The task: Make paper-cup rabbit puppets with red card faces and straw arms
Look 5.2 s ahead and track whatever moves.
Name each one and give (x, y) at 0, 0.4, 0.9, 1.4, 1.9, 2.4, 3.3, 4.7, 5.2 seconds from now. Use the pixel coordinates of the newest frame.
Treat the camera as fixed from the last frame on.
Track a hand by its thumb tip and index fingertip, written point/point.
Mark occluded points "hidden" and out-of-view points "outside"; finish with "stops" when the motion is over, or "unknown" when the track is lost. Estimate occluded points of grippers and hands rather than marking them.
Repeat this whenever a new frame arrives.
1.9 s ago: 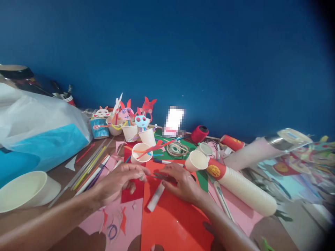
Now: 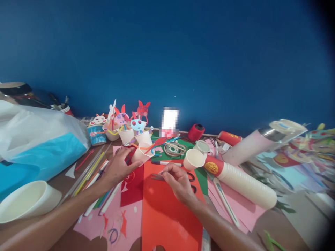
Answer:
paper-cup puppet with red rabbit face: (141, 154) (146, 153) (152, 159) (153, 159) (160, 156) (154, 158) stops
left hand: (141, 161)/(136, 150) (149, 159)/(144, 150) (155, 166)/(148, 157) (156, 166)/(154, 159) (146, 165)/(145, 171) (151, 174)/(154, 177) (136, 151)/(135, 151) (139, 151)/(136, 149) (136, 150)/(139, 147)
right hand: (164, 172)/(164, 176) (164, 172)/(163, 175) (164, 169)/(163, 172) (158, 176)/(157, 178) (161, 170)/(160, 171) (157, 175)/(154, 177) (159, 175)/(160, 175) (156, 177)/(156, 178) (158, 176)/(157, 176)

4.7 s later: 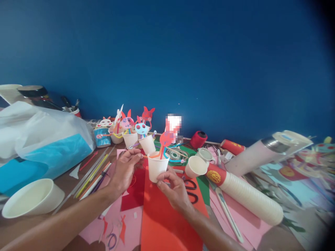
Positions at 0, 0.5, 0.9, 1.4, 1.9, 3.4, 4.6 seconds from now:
paper-cup puppet with red rabbit face: (158, 165) (159, 164) (158, 166) (158, 164) (158, 163) (158, 164) (140, 151)
right hand: (158, 182)/(158, 183) (160, 181)/(159, 181) (160, 182)/(159, 182) (159, 181)/(158, 183) (159, 181)/(158, 182) (159, 181)/(158, 183) (156, 155)/(164, 140)

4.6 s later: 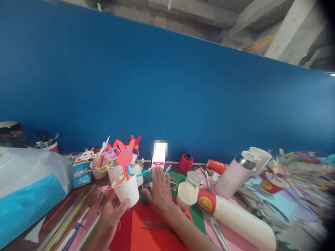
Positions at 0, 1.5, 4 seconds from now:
paper-cup puppet with light blue rabbit face: (138, 172) (144, 167) (160, 151)
right hand: (145, 188)/(153, 169) (148, 178)/(150, 165) (168, 163)/(168, 161)

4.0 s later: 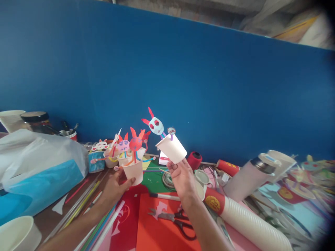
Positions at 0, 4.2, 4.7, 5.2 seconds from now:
paper-cup puppet with light blue rabbit face: (170, 144) (159, 155) (157, 157) (150, 163)
right hand: (176, 158)/(177, 156) (159, 171)/(160, 164) (157, 173)/(158, 164) (149, 177)/(149, 176)

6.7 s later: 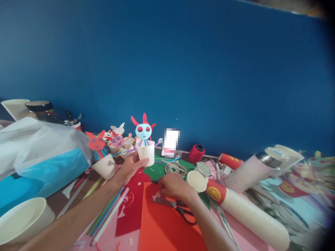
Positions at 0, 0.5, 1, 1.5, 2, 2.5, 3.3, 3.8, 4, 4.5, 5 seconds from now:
paper-cup puppet with light blue rabbit face: (146, 149) (146, 151) (147, 155) (147, 158) (147, 157) (146, 157) (145, 159) (149, 156) stops
small pink paper scrap: (157, 196) (157, 178) (157, 181) (158, 183) (165, 176) (161, 177) stops
left hand: (148, 159)/(149, 152) (149, 159)/(151, 153) (151, 162)/(152, 154) (152, 163)/(152, 158) (150, 162)/(149, 158) (149, 163)/(149, 159) (148, 164)/(146, 162) (148, 163)/(147, 162) (147, 163)/(147, 162) (149, 163)/(148, 161) (154, 162)/(150, 157)
right hand: (164, 192)/(163, 191) (162, 179)/(159, 177) (163, 181)/(164, 180) (160, 183)/(163, 183) (170, 176)/(166, 178) (167, 176)/(163, 178) (165, 177)/(166, 179) (165, 177)/(164, 179) stops

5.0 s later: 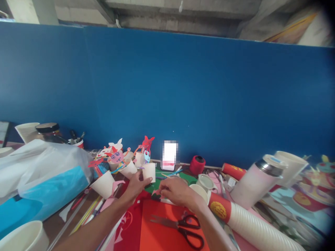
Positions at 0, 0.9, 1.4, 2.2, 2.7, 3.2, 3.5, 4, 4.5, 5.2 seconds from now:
paper-cup puppet with red rabbit face: (103, 183) (103, 183) (103, 183) (103, 183) (103, 183) (102, 184) (102, 185) (101, 185) (125, 202) (146, 226)
paper-cup puppet with light blue rabbit face: (149, 169) (143, 173) stops
small pink paper scrap: (157, 192) (155, 194) (154, 195) (152, 189) (145, 196) (146, 207) (145, 208) (144, 208) (146, 210) hidden
left hand: (153, 177)/(149, 172) (149, 181)/(147, 176) (147, 183)/(145, 176) (138, 195)/(136, 183) (106, 189)/(108, 186) (100, 186)/(97, 178) (98, 186)/(98, 180) (95, 187)/(94, 181) (117, 209)/(120, 200) (140, 242)/(150, 239)
right hand: (164, 192)/(162, 195) (162, 193)/(160, 196) (162, 194)/(160, 197) (158, 186)/(154, 190) (153, 194)/(149, 198) (153, 202)/(148, 207) (153, 203)/(148, 208) (151, 205)/(150, 209) (159, 184)/(157, 190) (152, 186)/(152, 197)

